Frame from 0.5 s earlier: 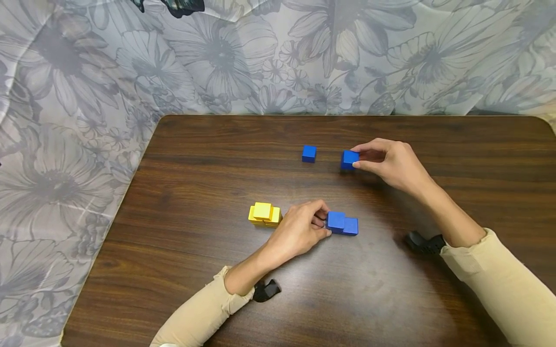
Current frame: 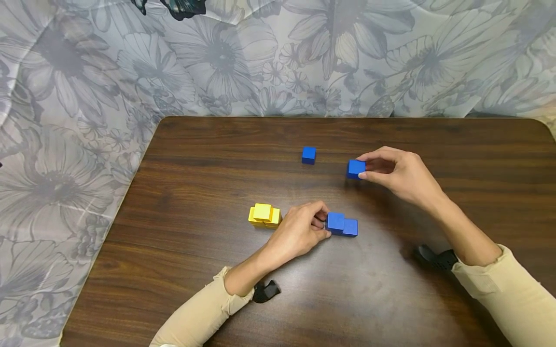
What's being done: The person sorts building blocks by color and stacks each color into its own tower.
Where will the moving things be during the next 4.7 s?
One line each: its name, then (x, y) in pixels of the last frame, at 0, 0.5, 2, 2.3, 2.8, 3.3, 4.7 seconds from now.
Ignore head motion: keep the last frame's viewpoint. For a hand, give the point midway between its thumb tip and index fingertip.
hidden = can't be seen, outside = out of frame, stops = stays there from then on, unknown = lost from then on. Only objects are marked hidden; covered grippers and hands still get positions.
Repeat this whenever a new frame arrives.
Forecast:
blue cube block: (356, 170) (358, 185) (355, 220) (354, 222) stops
right hand: (367, 167) (371, 184) (366, 221) (366, 223) (365, 226) (362, 225) (356, 177)

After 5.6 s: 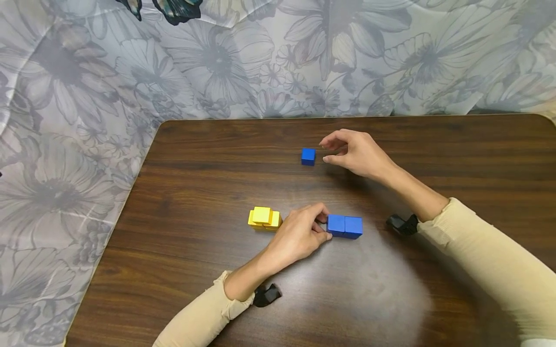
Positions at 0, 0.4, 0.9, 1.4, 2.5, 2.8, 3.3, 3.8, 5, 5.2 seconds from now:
blue cube block: (308, 156) (308, 156) (308, 156) (309, 156) (322, 158) (327, 162) (336, 173) (345, 186) (351, 216) (350, 220)
right hand: (331, 152) (321, 153) (319, 157) (320, 156) (332, 156) (338, 160) (348, 173) (358, 186) (363, 219) (362, 223)

